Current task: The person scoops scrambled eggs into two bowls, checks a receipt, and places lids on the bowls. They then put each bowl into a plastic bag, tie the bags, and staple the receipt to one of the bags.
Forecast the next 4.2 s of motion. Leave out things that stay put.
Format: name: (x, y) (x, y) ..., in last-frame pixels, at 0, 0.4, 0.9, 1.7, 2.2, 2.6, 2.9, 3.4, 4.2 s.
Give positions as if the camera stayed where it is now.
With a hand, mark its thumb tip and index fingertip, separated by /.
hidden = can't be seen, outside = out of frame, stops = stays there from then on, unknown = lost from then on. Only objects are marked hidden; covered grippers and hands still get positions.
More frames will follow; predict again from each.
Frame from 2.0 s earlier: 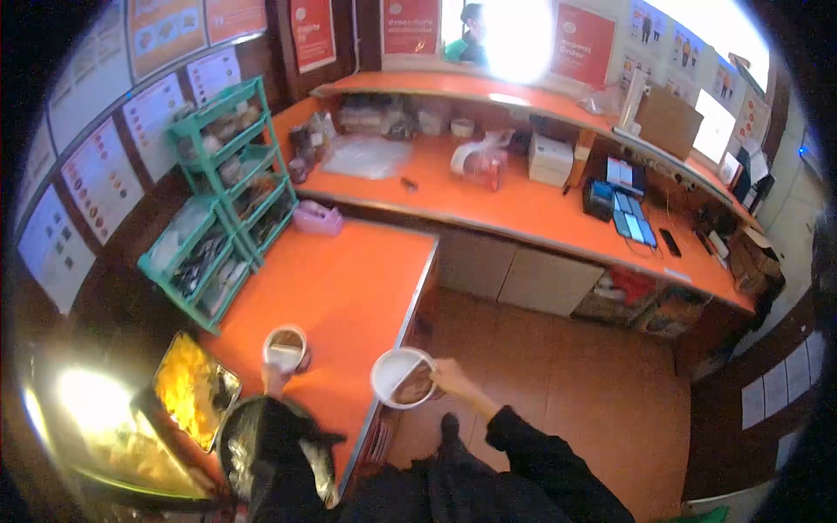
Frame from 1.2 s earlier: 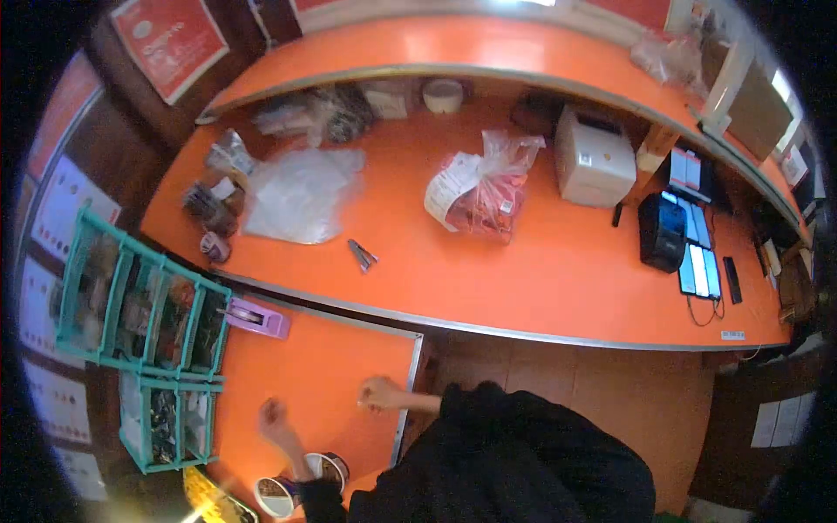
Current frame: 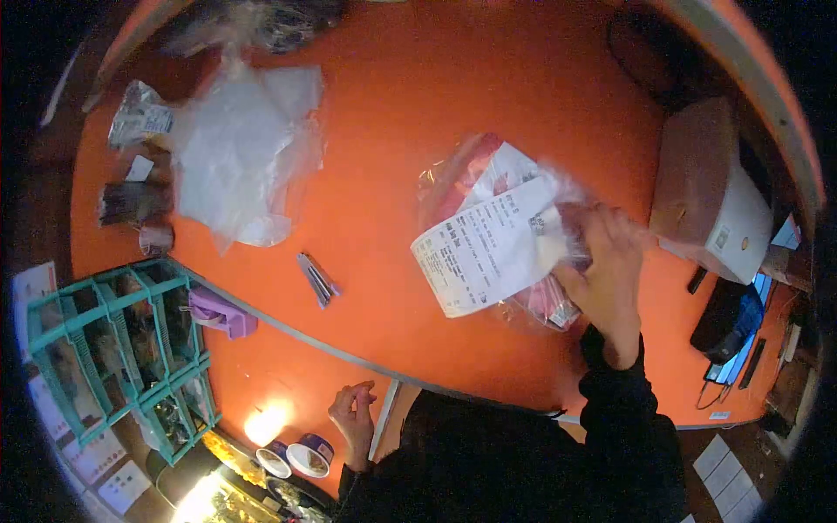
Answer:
plastic bag with red takeaway box and attached receipt: (504, 235) (549, 290) hidden hidden hidden hidden hidden hidden hidden
small black scoop: (248, 459) (248, 459) (248, 459) (248, 459) (248, 459) (248, 459) (248, 459) (250, 458) (251, 409)
left hand: (362, 387)/(369, 385) (347, 407)/(353, 402) (323, 439)/(328, 431) outside outside outside outside outside outside
right hand: (548, 260)/(574, 222) (694, 336)/(713, 271) unknown

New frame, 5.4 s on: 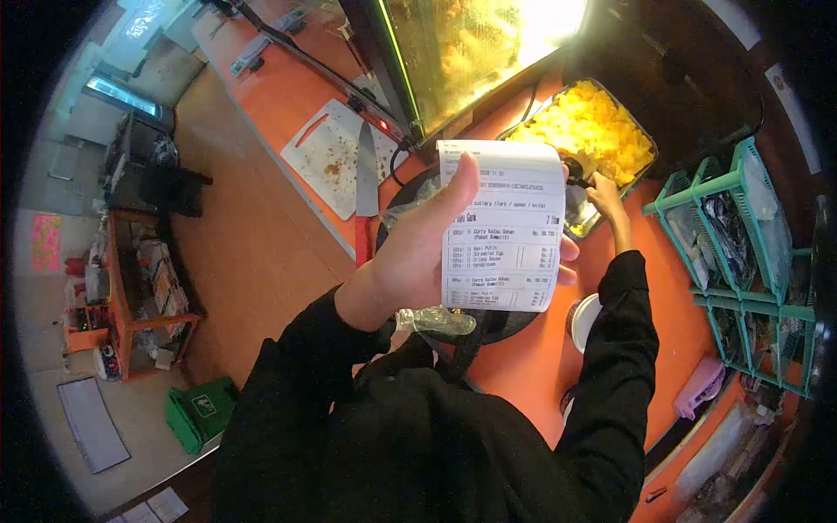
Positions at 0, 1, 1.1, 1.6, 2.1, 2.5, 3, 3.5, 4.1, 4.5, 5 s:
white printed order receipt: (502, 226) (373, 223) (372, 226) (366, 239) (382, 251) (409, 251) (458, 266) (427, 249) (374, 243) (394, 243) (451, 215)
small black scoop: (575, 173) (617, 171) (611, 177) (567, 217) (567, 196) (606, 292) (591, 317) (578, 206) (584, 168) (547, 199) (577, 224)
left hand: (461, 144)/(559, 178) (321, 177)/(395, 175) (319, 182)/(392, 177) (319, 198)/(383, 196) (344, 205)/(403, 208) (381, 202)/(438, 210) (448, 210)/(496, 228) (403, 194)/(456, 208) (343, 200)/(391, 201) (366, 196)/(413, 204) (375, 178)/(496, 214)
right hand: (589, 187)/(592, 185) (616, 183)/(622, 160) (611, 186)/(617, 166) (577, 222)/(580, 216) (592, 214)/(586, 210) (629, 320)/(627, 309) (603, 356)/(621, 336) (597, 240)/(607, 219) (595, 186)/(600, 164) (566, 210)/(566, 191) (586, 235)/(588, 217)

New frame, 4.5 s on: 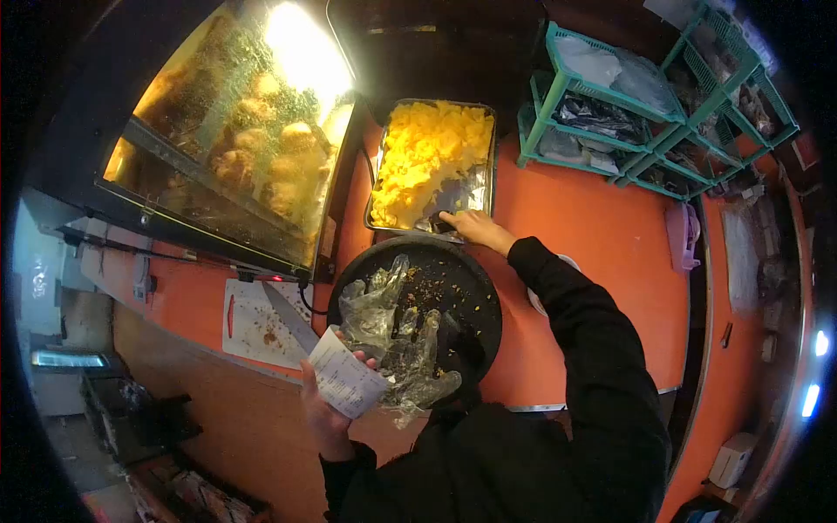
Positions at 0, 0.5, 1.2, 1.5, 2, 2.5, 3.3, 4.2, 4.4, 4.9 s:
white printed order receipt: (347, 375) (349, 353) (345, 362) (352, 367) (456, 334) (502, 339) (383, 390) (416, 393) (410, 399) (423, 377)
small black scoop: (442, 222) (471, 228) (461, 215) (531, 231) (624, 338) (614, 336) (474, 178) (471, 227) (470, 224) (568, 239)
left hand: (300, 362)/(336, 339) (285, 375)/(384, 320) (278, 364)/(358, 325) (286, 363)/(359, 329) (411, 305)/(462, 292) (472, 302)/(516, 304) (333, 389)/(371, 353) (365, 397)/(403, 359) (358, 403)/(398, 364) (370, 370)/(418, 340)
right hand: (457, 227)/(445, 214) (487, 232)/(478, 217) (466, 213)/(474, 224) (541, 233)/(547, 244) (620, 346)/(622, 341) (611, 355)/(623, 341) (485, 193)/(482, 171) (481, 226)/(482, 225) (479, 225)/(493, 228) (584, 249)/(586, 256)

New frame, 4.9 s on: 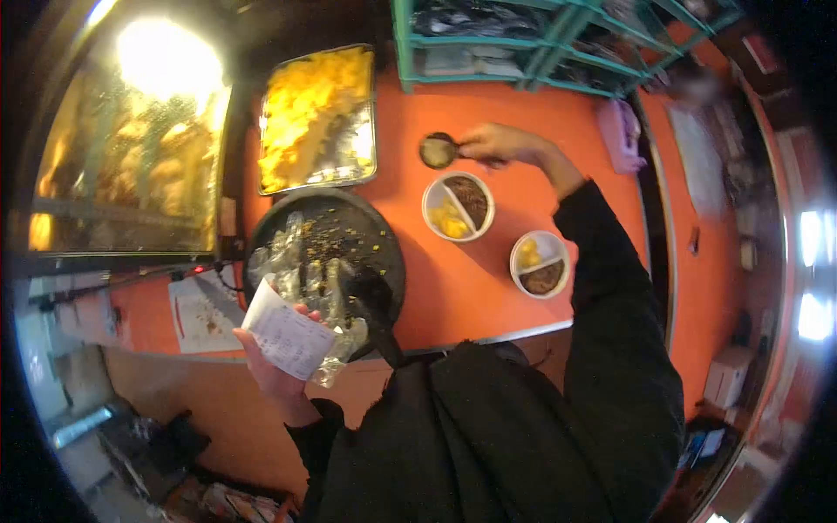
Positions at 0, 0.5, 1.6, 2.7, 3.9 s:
white printed order receipt: (288, 331) (371, 280) (306, 323) (682, 286) (631, 296)
small black scoop: (441, 150) (540, 251) (347, 158) hidden hidden
left hand: (233, 332)/(277, 294) (309, 251)/(380, 237) (256, 304)/(309, 282) (694, 261)/(687, 273) (638, 286)/(637, 285)
right hand: (462, 156)/(470, 164) (545, 275)/(555, 256) (360, 203)/(365, 176) (685, 361)/(695, 362) (681, 361)/(689, 363)

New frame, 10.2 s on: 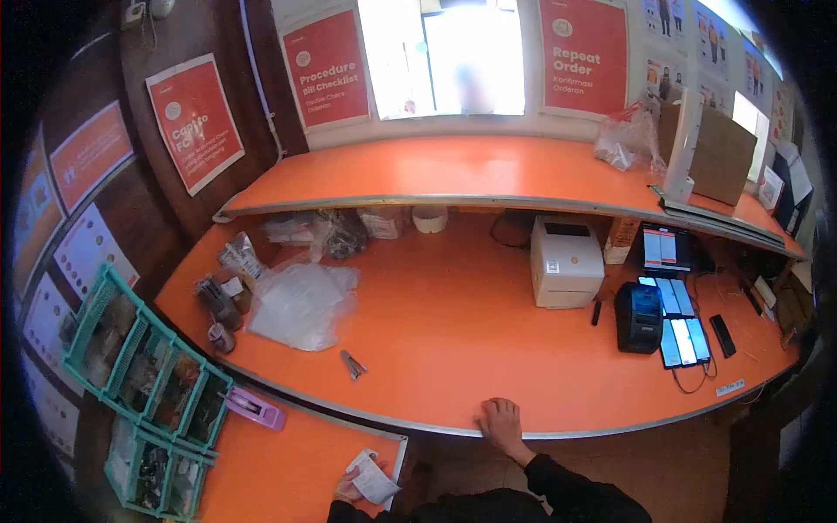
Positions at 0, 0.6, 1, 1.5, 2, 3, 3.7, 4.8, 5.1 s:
white divided paper bowl: hidden hidden hidden outside outside outside outside (239, 510) (239, 510)
white printed order receipt: (373, 477) (372, 476) (373, 477) (375, 476) outside outside outside outside outside
small clear packet of green garnish: hidden hidden hidden hidden hidden hidden hidden (212, 438) (262, 486)
left hand: (357, 470)/(374, 459) (358, 467)/(373, 458) (358, 467)/(373, 457) (363, 468)/(373, 460) outside/(240, 514) outside outside outside outside/(171, 515)
right hand: (478, 418)/(487, 404) (479, 418)/(488, 404) (479, 417)/(488, 403) (479, 417)/(487, 404) (383, 471)/(384, 469) outside (297, 517)/(291, 508) (211, 430)/(209, 429) (252, 478)/(251, 481)

